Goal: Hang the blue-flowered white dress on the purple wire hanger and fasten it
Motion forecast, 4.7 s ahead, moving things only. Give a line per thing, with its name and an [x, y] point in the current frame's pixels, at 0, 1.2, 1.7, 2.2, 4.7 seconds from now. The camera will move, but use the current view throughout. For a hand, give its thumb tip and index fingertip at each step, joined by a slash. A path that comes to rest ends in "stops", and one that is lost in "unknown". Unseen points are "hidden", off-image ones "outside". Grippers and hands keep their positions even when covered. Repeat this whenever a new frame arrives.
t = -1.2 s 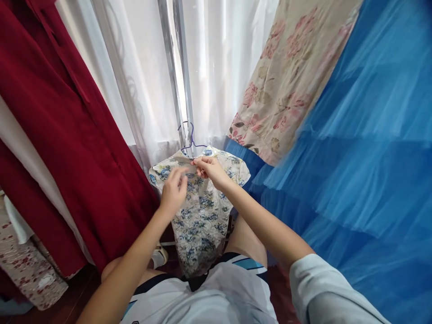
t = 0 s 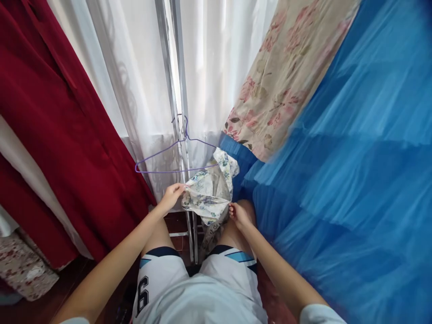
blue-flowered white dress: [211, 193] [202, 216] [190, 210] [180, 204] [185, 201]
left hand: [187, 190]/[188, 193] [191, 214]/[191, 213] [149, 202]/[151, 206] [144, 171]/[144, 174] [143, 161]/[142, 160]
right hand: [229, 207]/[229, 212] [221, 171]/[215, 171] [205, 165]/[210, 171] [203, 171]/[208, 177] [224, 162]/[217, 163]

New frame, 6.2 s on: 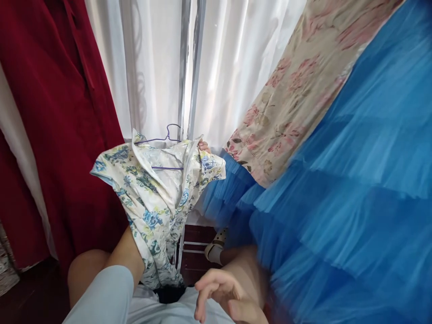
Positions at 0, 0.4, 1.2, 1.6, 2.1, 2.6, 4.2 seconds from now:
blue-flowered white dress: hidden hidden [163, 211] [170, 207] [171, 204] [175, 203] [166, 242]
right hand: [234, 310]/[200, 290] [215, 293]/[190, 285] [176, 237]/[183, 249] [176, 238]/[177, 252] [171, 219]/[172, 232] [181, 163]/[180, 169] [185, 209]/[184, 216]

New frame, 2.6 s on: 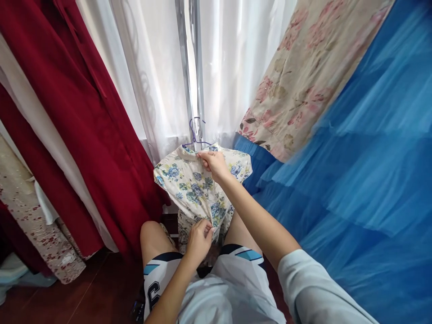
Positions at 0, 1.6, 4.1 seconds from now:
blue-flowered white dress: [200, 191] [199, 225] [197, 191]
left hand: [212, 230]/[213, 231] [214, 183]/[214, 185] [166, 153]/[163, 153]
right hand: [200, 152]/[200, 158] [210, 195]/[211, 202] [232, 159]/[226, 164]

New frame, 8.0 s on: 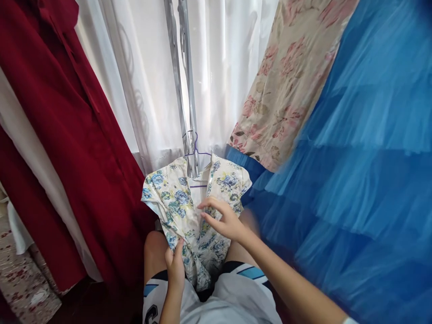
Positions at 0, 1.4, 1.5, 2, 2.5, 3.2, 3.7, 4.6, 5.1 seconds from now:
blue-flowered white dress: [194, 212] [200, 200] [200, 200] [206, 212] [200, 196] [223, 210] [206, 247] [201, 222] [190, 216]
left hand: [183, 239]/[180, 234] [213, 247]/[215, 250] [213, 248]/[217, 248] [199, 184]/[203, 176] [167, 155]/[168, 156] [205, 198]/[209, 197] [207, 206]/[212, 206] [161, 224]/[169, 219] [153, 184]/[153, 190]
right hand: [202, 215]/[199, 211] [213, 213]/[219, 224] [209, 190]/[212, 198] [204, 163]/[206, 169] [207, 186]/[210, 191] [236, 214]/[240, 221] [208, 220]/[205, 224] [211, 175]/[216, 180] [210, 183]/[213, 188]

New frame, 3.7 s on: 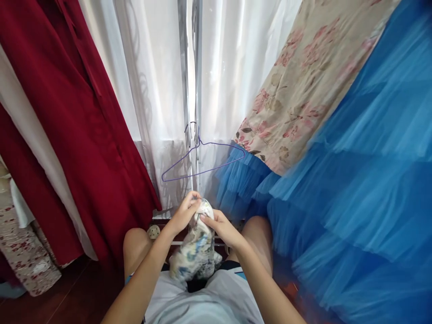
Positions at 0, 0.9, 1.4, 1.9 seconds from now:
blue-flowered white dress: [196, 245] [194, 219] [185, 210] [187, 211]
left hand: [202, 203]/[208, 204] [152, 216]/[162, 212] [150, 174]/[149, 180] [168, 166]/[169, 169]
right hand: [202, 217]/[199, 221] [210, 171]/[215, 177] [208, 178]/[212, 185] [206, 183]/[207, 188]

